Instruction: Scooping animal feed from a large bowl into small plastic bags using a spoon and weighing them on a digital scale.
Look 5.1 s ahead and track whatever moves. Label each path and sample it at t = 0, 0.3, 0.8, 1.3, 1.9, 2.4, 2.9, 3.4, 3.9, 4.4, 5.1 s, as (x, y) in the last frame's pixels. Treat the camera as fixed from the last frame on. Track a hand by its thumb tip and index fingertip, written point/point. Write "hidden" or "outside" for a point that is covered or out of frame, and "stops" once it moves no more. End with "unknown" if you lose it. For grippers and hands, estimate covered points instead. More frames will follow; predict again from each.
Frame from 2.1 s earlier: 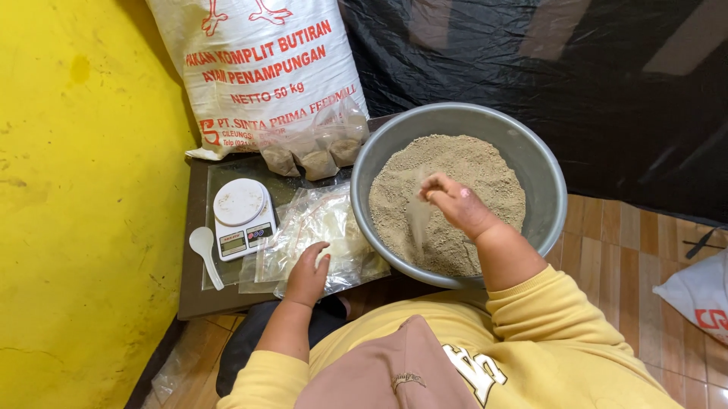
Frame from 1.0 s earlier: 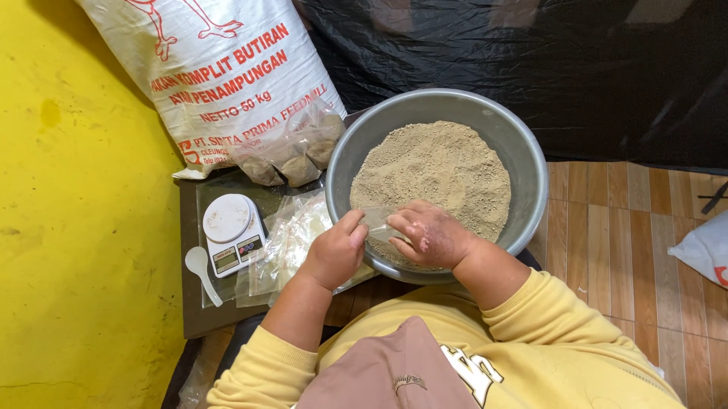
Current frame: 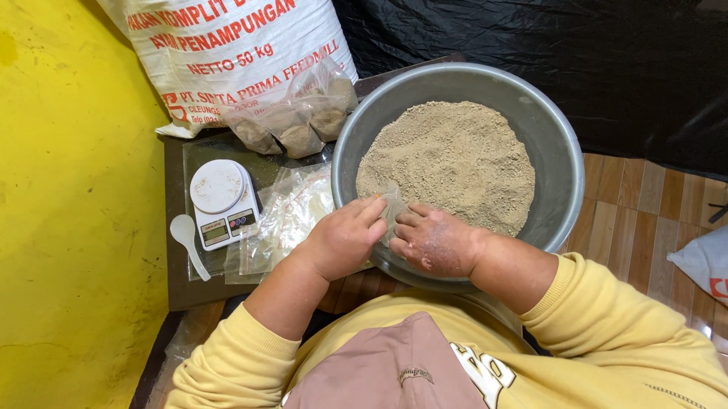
small clear plastic bag: (391, 214) (392, 210) (396, 213) (391, 207) (378, 210) (377, 207) (379, 209) (387, 202) (390, 204) (392, 206) (387, 200)
metal spoon: hidden hidden hidden hidden (476, 202) (439, 228) (454, 195) (457, 178) (412, 190) (427, 177) (476, 182)
left hand: (381, 221)/(379, 222) (385, 225)/(378, 225) (385, 219)/(379, 219) (378, 213)/(373, 216) (362, 217)/(361, 217) (364, 218)/(363, 216) (365, 217)/(363, 215) (374, 208)/(373, 210) stops
right hand: (405, 249)/(405, 241) (408, 241)/(409, 233) (443, 201)/(437, 195) (468, 245)/(466, 245) (500, 211)/(500, 204) (463, 229)/(464, 231) (467, 207)/(471, 209) (483, 195)/(479, 195) (453, 210)/(446, 205) (475, 179)/(469, 180) (493, 198)/(486, 197)

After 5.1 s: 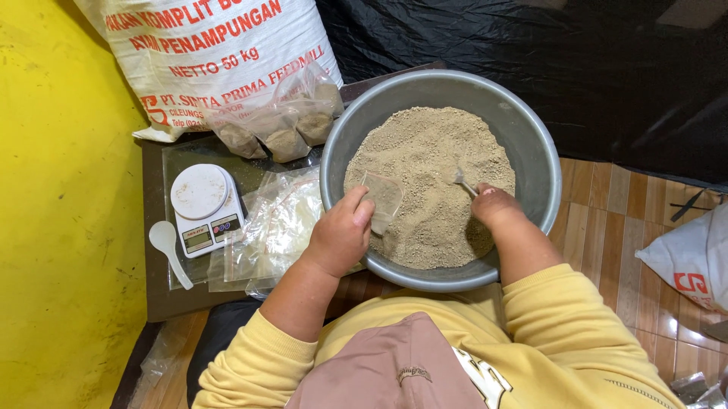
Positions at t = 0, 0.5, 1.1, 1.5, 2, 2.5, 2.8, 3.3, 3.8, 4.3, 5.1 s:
small clear plastic bag: (382, 202) (380, 200) (376, 202) (381, 201) (381, 212) stops
metal spoon: (466, 185) (461, 174) (409, 177) (481, 154) (457, 173) (432, 181) (390, 192) (386, 201) (386, 203) (384, 197) (451, 183)
left hand: (370, 215)/(368, 210) (366, 211)/(367, 208) (362, 211)/(364, 208) (369, 213)/(370, 209) (369, 217)/(367, 217) (366, 217)/(368, 213) (366, 218)/(368, 213) (370, 224)/(371, 219) (364, 229)/(366, 224) stops
right hand: (482, 201)/(476, 199) (483, 195)/(473, 193) (448, 205)/(440, 193) (498, 174)/(501, 171) (477, 190)/(470, 190) (470, 186)/(451, 185) (417, 202)/(411, 202) (408, 207)/(409, 207) (409, 209)/(415, 213) (409, 207)/(411, 208) (466, 199)/(468, 191)

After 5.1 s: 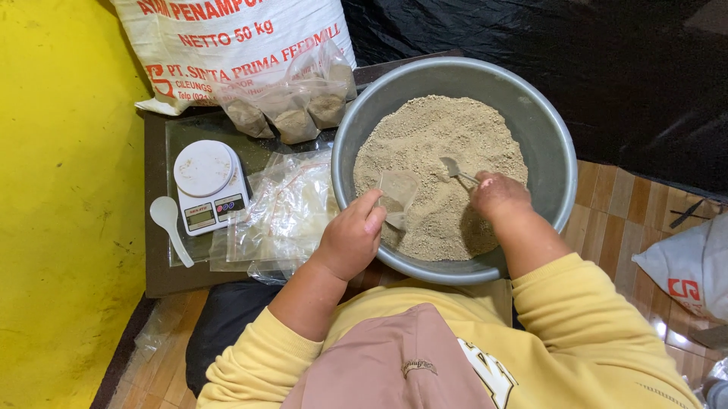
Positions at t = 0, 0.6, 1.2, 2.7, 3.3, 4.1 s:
metal spoon: (462, 175) (461, 166) (400, 186) (467, 164) (411, 195) (473, 169)
left hand: (380, 219)/(381, 214) (383, 214)/(383, 212) (379, 213)/(381, 208) (369, 222)/(375, 208) (365, 191)/(359, 192) (355, 203)/(353, 194)
right hand: (476, 191)/(478, 184) (485, 182)/(481, 178) (425, 183)/(430, 189) (504, 188)/(506, 186) (438, 202)/(442, 212) (497, 190)/(500, 191)

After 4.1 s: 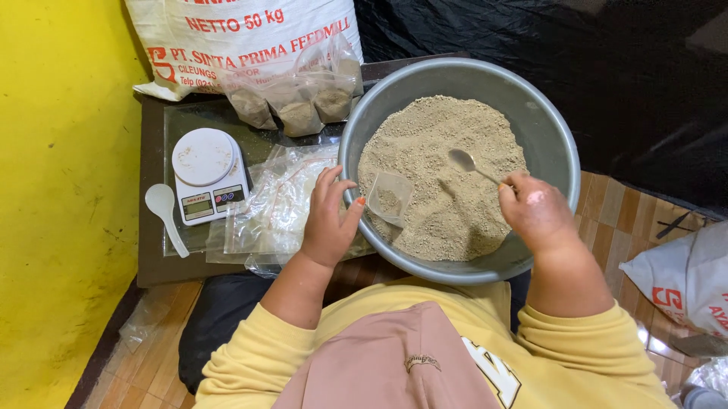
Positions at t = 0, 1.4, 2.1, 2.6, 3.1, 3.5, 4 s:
small clear plastic bag: (388, 200) (388, 200) (388, 200) (388, 200) (388, 200) (428, 186) (431, 179)
metal spoon: (478, 169) (484, 180) (479, 168) (438, 179) (421, 196) (469, 158) (499, 145)
left hand: (360, 198)/(358, 188) (301, 230)/(298, 217) (300, 230)/(298, 218) (300, 229)/(298, 217) (300, 229)/(298, 218) (301, 232)/(299, 220) (303, 236)/(302, 223)
right hand: (501, 191)/(502, 192) (498, 191)/(493, 191) (501, 185)/(492, 185) (467, 199)/(456, 195) (446, 207)/(434, 216) (492, 180)/(476, 178) (513, 169)/(510, 159)

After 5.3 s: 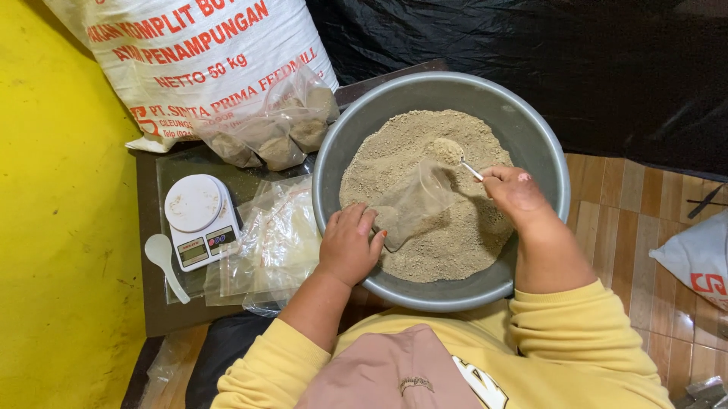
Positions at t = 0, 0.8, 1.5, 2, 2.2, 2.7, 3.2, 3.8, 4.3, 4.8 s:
small clear plastic bag: (412, 206) (412, 206) (412, 206) (412, 206) (412, 206) (412, 206) (411, 219) (399, 223) (390, 225) (383, 232)
metal spoon: (464, 164) (463, 147) (465, 165) (481, 163) (486, 170) (473, 175) (425, 213) (427, 209) (409, 206) (393, 210)
left hand: (385, 232)/(375, 213) (383, 234)/(374, 212) (385, 233)/(376, 213) (385, 233)/(376, 212) (386, 233)/(377, 211) (386, 234)/(377, 211) (385, 234)/(385, 209) (388, 216)/(387, 210) (374, 244)/(377, 240) (371, 247)/(371, 242)
right hand: (490, 187)/(476, 180) (480, 165)/(477, 160) (491, 184)/(477, 179) (504, 184)/(502, 175) (503, 189)/(504, 182) (500, 194)/(486, 191) (460, 229)/(441, 209) (467, 228)/(451, 219) (446, 220)/(435, 218) (433, 225)/(417, 220)

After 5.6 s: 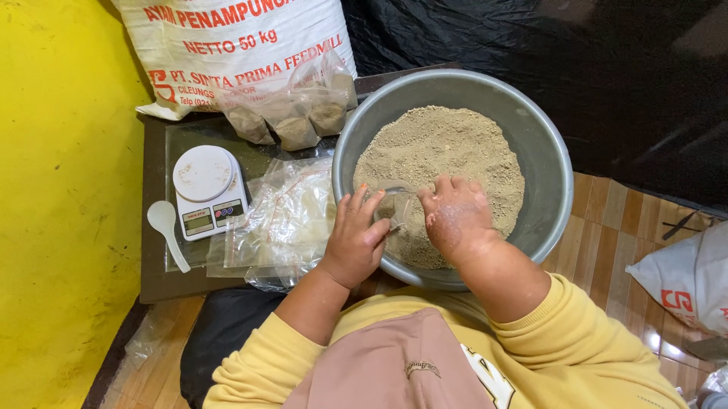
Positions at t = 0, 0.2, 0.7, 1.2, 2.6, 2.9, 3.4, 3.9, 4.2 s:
metal spoon: (408, 192) (402, 198) (410, 205) (414, 206) (403, 196) (402, 195) (402, 194) (463, 158) (456, 162)
left hand: (387, 228)/(388, 223) (377, 213)/(379, 208) (378, 219)/(377, 216) (380, 224)/(380, 220) (384, 211)/(384, 208) (378, 214)/(381, 211) (379, 219)/(381, 215) (383, 224)/(392, 210) (384, 225)/(392, 205)
right hand: (438, 209)/(430, 203) (435, 210)/(430, 206) (428, 206)/(428, 203) (434, 206)/(435, 204) (431, 195)/(427, 196) (421, 196)/(426, 198) (434, 197)/(435, 197) (487, 176)/(484, 171) (480, 185)/(476, 176)

